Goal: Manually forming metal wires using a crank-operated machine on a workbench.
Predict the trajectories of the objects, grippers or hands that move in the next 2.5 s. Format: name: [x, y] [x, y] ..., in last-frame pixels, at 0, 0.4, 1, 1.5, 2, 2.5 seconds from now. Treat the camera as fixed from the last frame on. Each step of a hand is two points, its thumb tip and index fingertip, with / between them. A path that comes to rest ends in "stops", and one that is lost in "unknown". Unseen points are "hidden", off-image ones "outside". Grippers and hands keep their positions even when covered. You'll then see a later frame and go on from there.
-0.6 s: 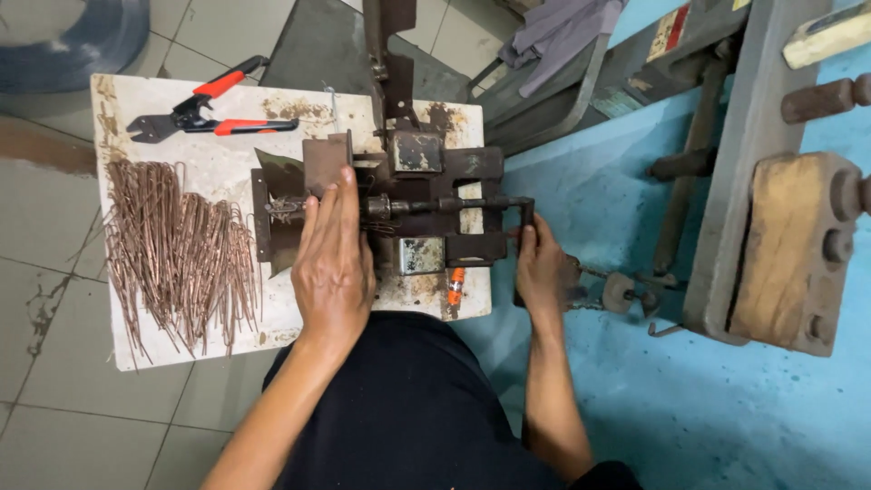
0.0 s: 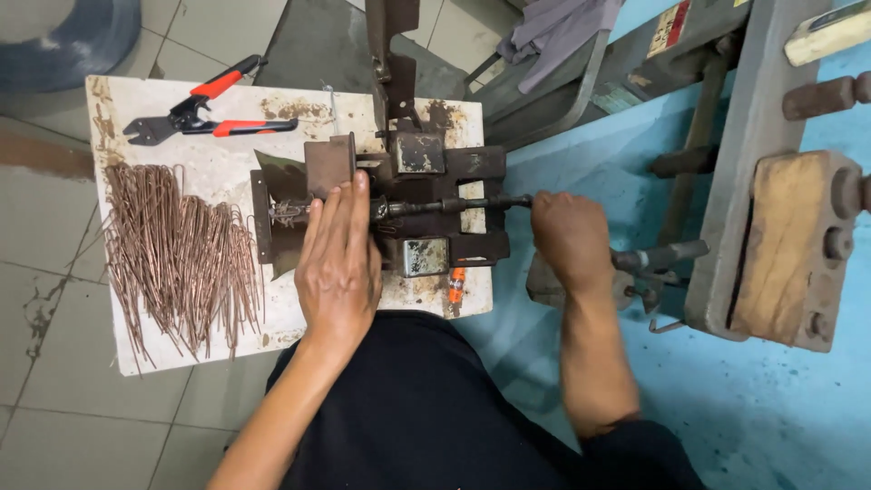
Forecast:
metal crank handle with shaft: [544, 211] [542, 214] [581, 204] [561, 181] [506, 163] [538, 238]
hinged metal clamp lever: [391, 52] [391, 52] outside [427, 234] stops
left hand: [356, 238]/[358, 180] [408, 131]/[379, 46] outside [482, 331]/[457, 346] [489, 335]/[454, 348] [487, 338]/[461, 342]
right hand: [543, 214]/[546, 221] [564, 249]/[554, 209] [581, 218]/[621, 190] [620, 159]/[625, 150] [520, 124]/[504, 111] [587, 318]/[579, 288]

